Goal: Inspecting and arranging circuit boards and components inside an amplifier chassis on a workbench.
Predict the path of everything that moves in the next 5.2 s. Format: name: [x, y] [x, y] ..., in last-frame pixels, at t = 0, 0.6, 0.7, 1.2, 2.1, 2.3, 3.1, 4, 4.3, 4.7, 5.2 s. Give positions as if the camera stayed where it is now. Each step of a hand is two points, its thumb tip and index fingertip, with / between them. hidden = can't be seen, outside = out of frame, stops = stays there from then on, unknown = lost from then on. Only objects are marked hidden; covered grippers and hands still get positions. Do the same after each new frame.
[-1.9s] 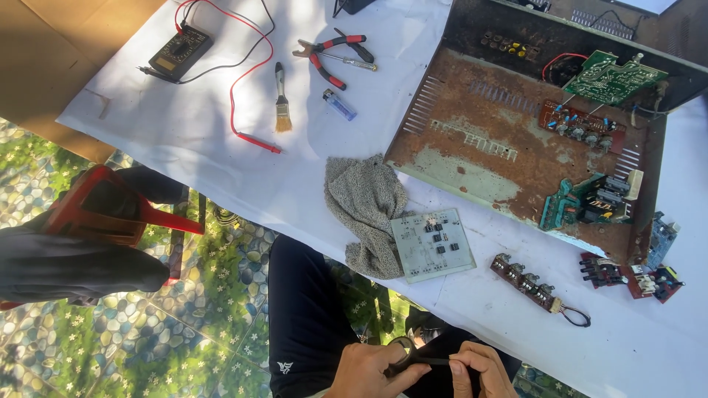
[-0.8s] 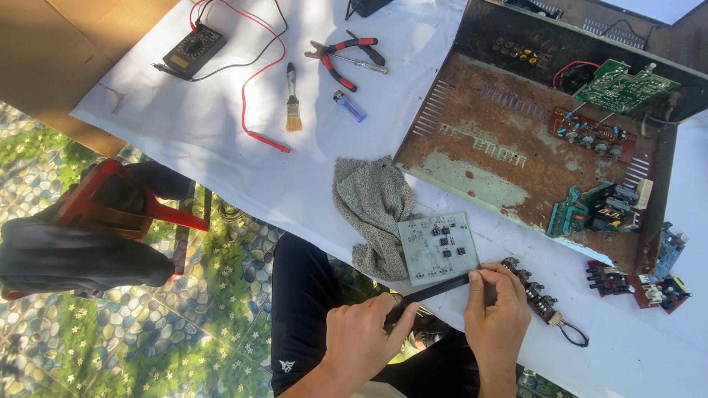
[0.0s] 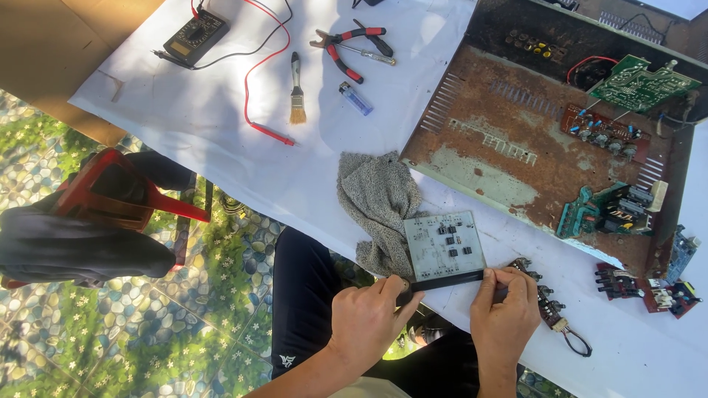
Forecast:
pale green circuit board: [445, 248] [432, 247] [426, 251] [425, 251] [421, 256] [422, 256] [397, 252] [512, 278] [473, 281] [471, 281] [454, 289]
black electrical tape roll: [398, 294] [385, 292] [373, 287] [370, 293] [374, 301] [378, 329] [343, 318] [326, 327] [336, 332] [343, 336] [343, 338]
left hand: [421, 295]/[395, 298] [410, 289]/[381, 295] [398, 286]/[371, 293] [390, 294]/[369, 291] [391, 300]/[372, 301] [396, 331]/[378, 332] [372, 328]/[345, 334] [355, 335]/[326, 341] [366, 339]/[335, 344] [372, 343]/[342, 348] [373, 346]/[344, 352]
right hand: [491, 272]/[496, 277] [488, 270]/[495, 272] [490, 271]/[494, 270] [469, 299]/[473, 278] [438, 308]/[447, 287] [448, 305]/[451, 293] [417, 299]/[419, 266] [483, 320]/[499, 321] [431, 316]/[446, 295] [449, 287]/[506, 264] [458, 298]/[496, 277]

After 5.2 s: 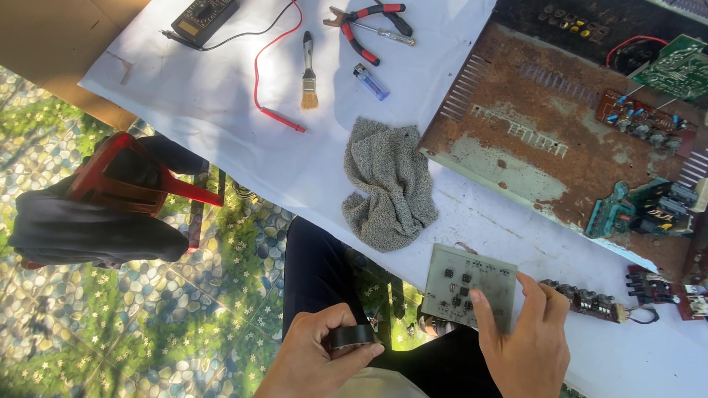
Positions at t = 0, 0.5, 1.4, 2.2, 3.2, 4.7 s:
black electrical tape roll: [351, 336] [370, 343] [423, 350] [448, 375] [447, 381] [554, 275]
left hand: [382, 346]/[351, 350] [402, 359]/[363, 356] [431, 387]/[426, 375] [402, 350]/[408, 334] [410, 362]/[413, 351] [437, 243]/[431, 260]
right hand: [473, 299]/[515, 279] [408, 371]/[397, 336] [439, 368]/[423, 337] [463, 382]/[457, 381] [464, 386]/[459, 384] [522, 268]/[553, 271]

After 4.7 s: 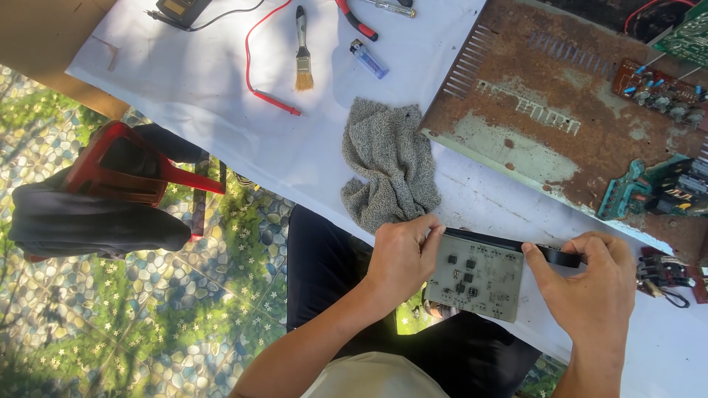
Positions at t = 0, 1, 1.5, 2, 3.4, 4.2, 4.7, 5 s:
pale green circuit board: [476, 275] [476, 275] [476, 275] [476, 275] [462, 271] stops
black electrical tape roll: [562, 258] [556, 259] [553, 254] [551, 254] [540, 262] stops
left hand: [439, 228]/[433, 247] [431, 226]/[426, 244] [426, 226]/[422, 243] [426, 230]/[418, 232] [434, 286]/[426, 309] [431, 282]/[423, 308] stops
right hand: [528, 251]/[561, 254] [521, 250]/[556, 258] [518, 246]/[553, 250] [514, 248]/[553, 249] [455, 241]/[458, 234] [455, 232]/[449, 230] [440, 237]/[441, 236] [462, 230]/[456, 228]

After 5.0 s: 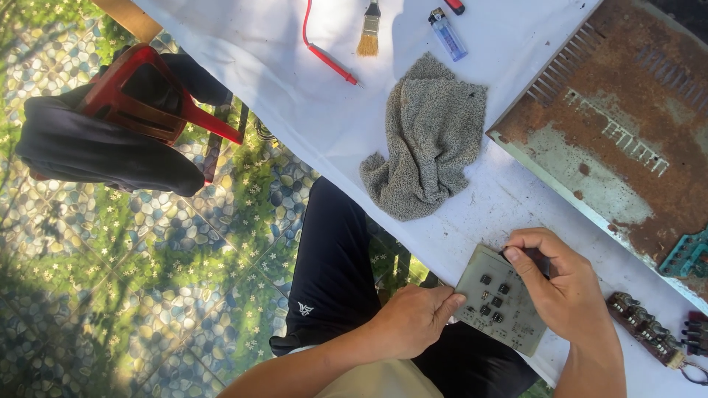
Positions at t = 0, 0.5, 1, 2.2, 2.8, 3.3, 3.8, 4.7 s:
pale green circuit board: [501, 301] [501, 299] [496, 298] [500, 296] [502, 299] [485, 345] [467, 342] [449, 365]
black electrical tape roll: [591, 305] [591, 305] [591, 305] [591, 305] [585, 316] [563, 363] [543, 371] [531, 376]
left hand: [461, 298]/[449, 318] [460, 297]/[446, 318] [459, 297]/[445, 318] [456, 298]/[441, 314] [455, 299]/[439, 293] [475, 297]/[464, 303] [467, 292]/[427, 319] [430, 304]/[450, 319]
right hand: [514, 252]/[505, 248] [501, 255]/[494, 250] [486, 250]/[484, 248] [526, 272]/[547, 247] [568, 307]/[558, 296] [543, 335]/[522, 336] [516, 348]/[508, 350] [499, 351]/[492, 360]

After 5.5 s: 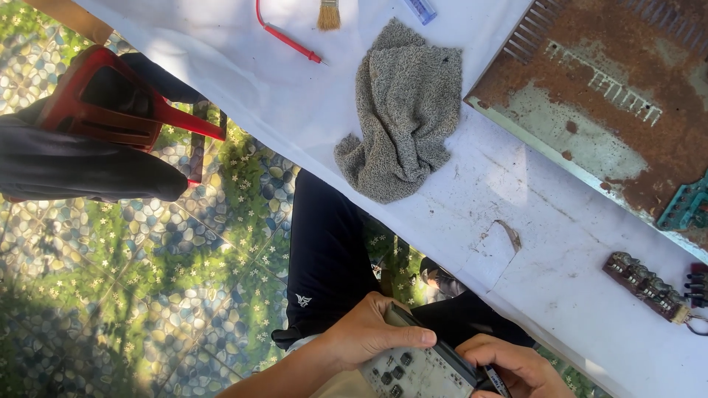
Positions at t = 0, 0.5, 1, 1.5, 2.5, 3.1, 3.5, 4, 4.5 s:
pale green circuit board: [418, 365] [421, 378] [416, 375] [351, 354] [406, 366] [410, 370] [425, 366] [438, 362] [437, 371]
black electrical tape roll: [494, 381] [496, 380] [497, 379] [576, 389] [589, 292] [587, 297] stops
left hand: [435, 338]/[416, 338] [438, 355]/[405, 359] [429, 354]/[390, 357] [357, 331]/[339, 351] [423, 379]/[414, 358] [427, 383]/[409, 368] [434, 372]/[423, 359] [445, 379]/[445, 337] [439, 368]/[418, 268]
right hand: [469, 387]/[453, 369] [472, 386]/[464, 385] [470, 372]/[470, 365] [535, 381]/[532, 378] [563, 296]/[597, 270] [562, 306]/[636, 260] [497, 366]/[527, 314] [456, 365]/[455, 353] [454, 352]/[457, 350]

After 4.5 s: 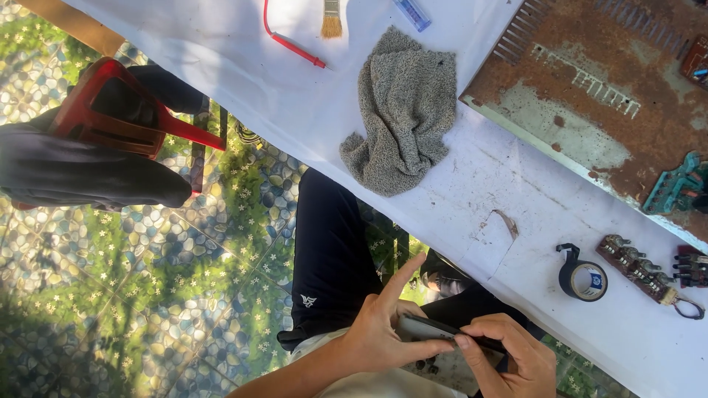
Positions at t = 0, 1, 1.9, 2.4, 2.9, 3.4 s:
pale green circuit board: [445, 352] [435, 365] [457, 350] [650, 191] outside outside
left hand: [446, 347]/[422, 255] [434, 348]/[408, 355] [454, 337]/[420, 348] [611, 180]/[580, 146] outside outside
right hand: [460, 334]/[462, 333] [441, 338]/[445, 340] [474, 331]/[468, 324] outside outside outside

